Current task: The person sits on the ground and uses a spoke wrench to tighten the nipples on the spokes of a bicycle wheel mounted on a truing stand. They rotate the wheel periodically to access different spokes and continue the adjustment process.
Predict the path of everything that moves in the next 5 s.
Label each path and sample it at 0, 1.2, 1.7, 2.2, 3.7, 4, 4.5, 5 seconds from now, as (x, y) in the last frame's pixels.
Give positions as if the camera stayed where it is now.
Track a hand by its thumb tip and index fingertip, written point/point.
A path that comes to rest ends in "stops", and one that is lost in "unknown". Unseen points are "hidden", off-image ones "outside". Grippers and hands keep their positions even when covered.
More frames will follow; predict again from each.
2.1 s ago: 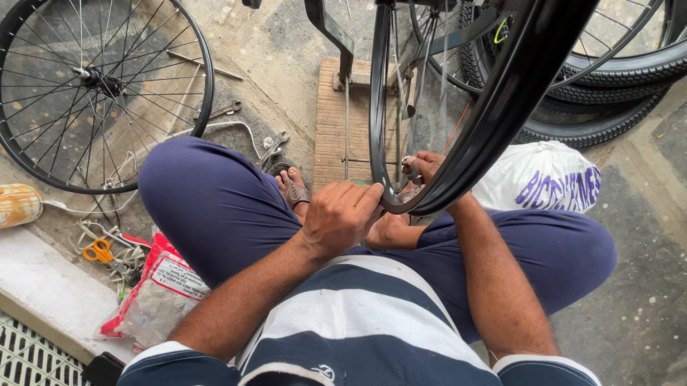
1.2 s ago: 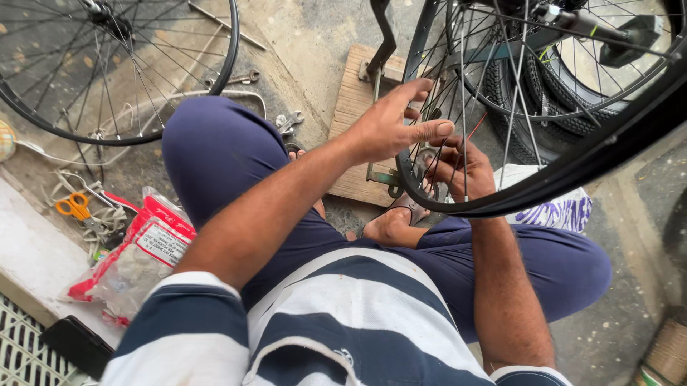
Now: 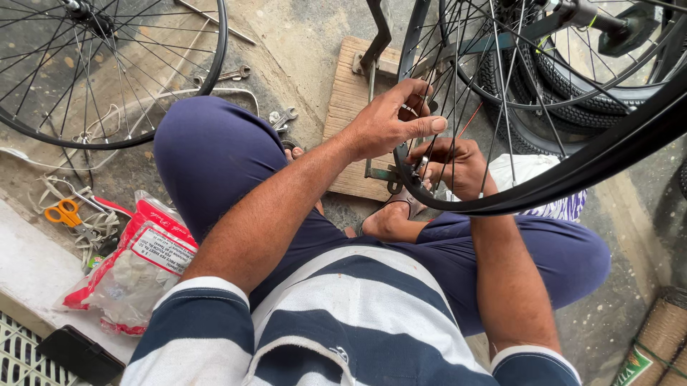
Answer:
black spoked bicycle wheel: (521, 86) (523, 83) (524, 76) (533, 79) stops
small silver spoke wrench: (422, 167) (435, 150) hidden hidden (425, 146) (424, 148) (418, 141) (416, 147)
left hand: (440, 123)/(427, 90) (419, 122)/(418, 119) (421, 148)/(415, 135) (423, 142)/(410, 125) (453, 114)/(425, 70) (448, 114)/(427, 73) (443, 108)/(428, 74) (439, 99)/(425, 74)
right hand: (422, 169)/(415, 154) (438, 146)/(441, 135) (424, 157)/(423, 138) (416, 161)/(414, 141) (429, 145)/(425, 134) (433, 151)/(431, 132) (421, 146)/(420, 131) (407, 154)/(418, 146)

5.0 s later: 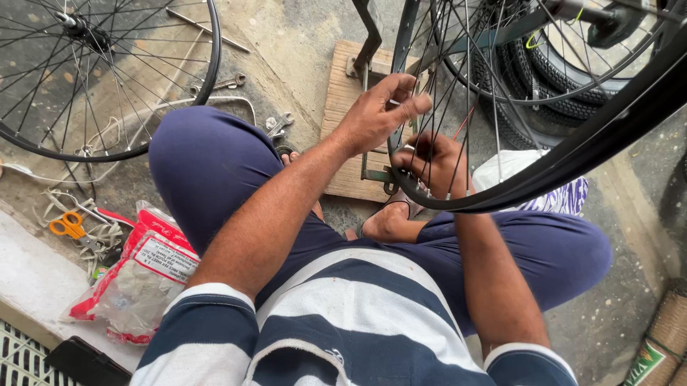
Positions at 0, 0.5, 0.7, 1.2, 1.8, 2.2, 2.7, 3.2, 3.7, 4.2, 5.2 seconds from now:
black spoked bicycle wheel: (515, 84) (517, 82) (515, 80) (515, 84) (525, 84) (519, 87) (508, 79) (512, 79) (518, 73) (534, 66) (517, 83)
small silver spoke wrench: (407, 151) (413, 147) (406, 148) (405, 142) (442, 192) (431, 193) (400, 161) (403, 148) (413, 157) (425, 167) (404, 147)
left hand: (426, 104)/(413, 79) (422, 123)/(412, 88) (424, 125)/(411, 88) (426, 125)/(412, 89) (463, 129)/(449, 117) (450, 124)/(443, 116) (422, 112)/(415, 96) (409, 122)/(412, 118) (415, 159)/(409, 141) (434, 180)/(433, 156) (409, 160)/(412, 140)
right hand: (398, 158)/(408, 150) (414, 145)/(409, 134) (409, 146)/(409, 131) (395, 146)/(406, 140) (455, 190)/(435, 136) (456, 197)/(433, 165) (395, 160)/(400, 148) (409, 148)/(405, 135) (421, 173)/(419, 148) (428, 207)/(430, 199) (436, 203)/(442, 193)

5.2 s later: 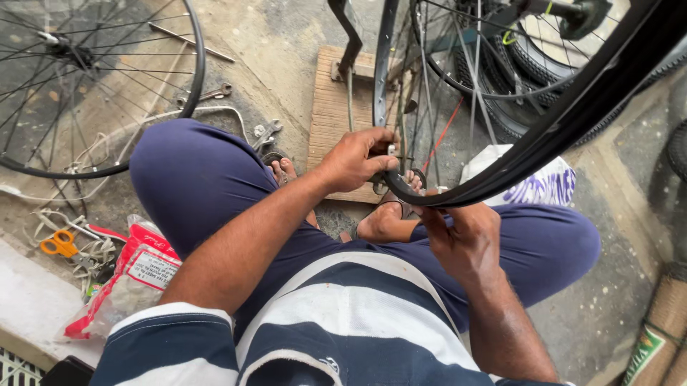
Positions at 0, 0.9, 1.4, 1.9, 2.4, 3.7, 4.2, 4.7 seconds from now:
black spoked bicycle wheel: (494, 80) (487, 74) (489, 78) (465, 88) (464, 89) (475, 90) (469, 93) (485, 70)
small silver spoke wrench: (391, 150) (385, 146) (442, 123) (438, 128) (435, 126) (410, 158) (406, 164) (421, 142)
left hand: (396, 163)/(398, 143) (393, 132)/(391, 124) (427, 209)/(423, 186) (385, 197)/(384, 177) (382, 198)/(383, 177) (410, 210)/(401, 190) (382, 197)/(382, 177) (386, 160)/(381, 147)
right hand: (420, 203)/(425, 193) (386, 156)/(396, 145) (443, 130)/(448, 119) (439, 128)/(446, 116) (436, 131)/(440, 116) (406, 144)/(402, 158) (402, 160)/(397, 163) (420, 137)/(421, 134)

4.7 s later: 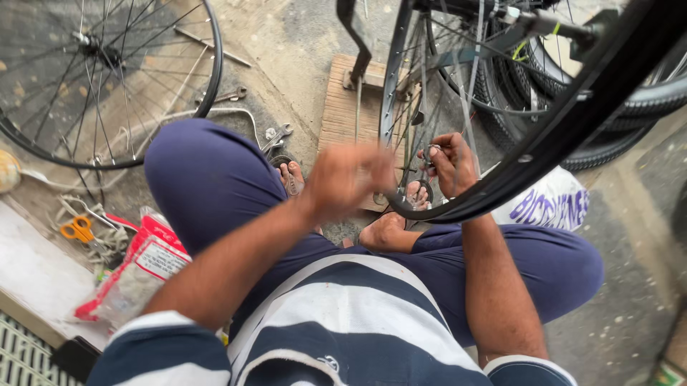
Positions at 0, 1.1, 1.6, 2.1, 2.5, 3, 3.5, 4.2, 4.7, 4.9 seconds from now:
black spoked bicycle wheel: (499, 88) (496, 68) (504, 70) (512, 68) (507, 71) (510, 79) (509, 81) (514, 78) (508, 75) (509, 72)
small silver spoke wrench: (432, 153) (408, 166) (416, 176) (408, 170) (410, 173) (417, 168) (410, 164) (407, 159) (400, 160) (402, 163)
left hand: (394, 175)/(390, 160) (424, 135)/(407, 94) (423, 139)/(412, 101) (425, 138)/(410, 97) (423, 140)/(410, 100) (423, 140)/(411, 101) (422, 141)/(412, 101) (407, 135)/(410, 131) (402, 168)/(416, 156) (405, 174)/(413, 163)
right hand: (431, 148)/(433, 146) (413, 172)/(403, 156) (419, 180)/(412, 165) (404, 171)/(411, 165) (411, 179)/(422, 174) (414, 170)/(412, 151) (404, 167)/(410, 160) (406, 161)/(404, 145) (418, 180)/(420, 164) (422, 173)/(421, 167)

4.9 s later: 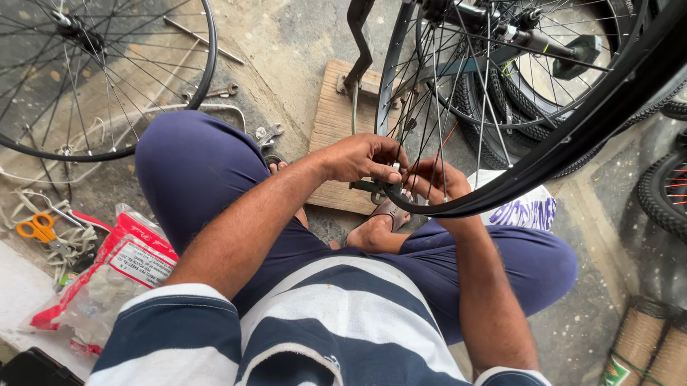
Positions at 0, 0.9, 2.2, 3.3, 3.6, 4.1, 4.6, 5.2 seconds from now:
black spoked bicycle wheel: (499, 91) (494, 90) (494, 111) (476, 117) (487, 116) (482, 115) (489, 95) (492, 91)
small silver spoke wrench: (395, 168) (405, 165) (389, 160) (420, 145) (424, 144) (422, 143) (400, 150) (395, 160)
left hand: (399, 180)/(405, 169) (394, 134)/(395, 121) (407, 135)/(406, 124) (391, 205)/(396, 187) (412, 221)/(410, 200) (403, 215)/(403, 197) (403, 118)/(391, 90) (407, 145)/(398, 107)
right hand: (413, 179)/(411, 174) (407, 169)/(407, 155) (393, 164)/(394, 151) (425, 143)/(430, 136) (425, 144)/(431, 136) (422, 144)/(428, 138) (404, 151)/(403, 138) (395, 159)/(393, 152)

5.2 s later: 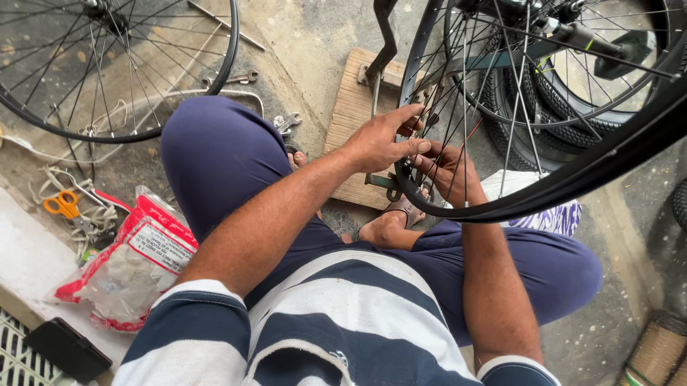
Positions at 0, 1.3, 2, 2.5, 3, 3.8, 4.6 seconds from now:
black spoked bicycle wheel: (524, 91) (501, 122) (501, 123) (508, 120) (517, 104) stops
small silver spoke wrench: (413, 160) (443, 142) (441, 143) (440, 145) (412, 162) stops
left hand: (427, 145)/(419, 104) (406, 214)/(408, 194) (407, 214)/(407, 194) (412, 223)/(412, 204) (423, 120)/(416, 111) (421, 141)/(422, 138) (416, 171)/(426, 157)
right hand: (414, 159)/(411, 151) (447, 143)/(450, 130) (444, 143)/(446, 131) (444, 144)/(446, 129) (416, 162)/(412, 148) (416, 157)/(419, 147) (432, 169)/(435, 161)

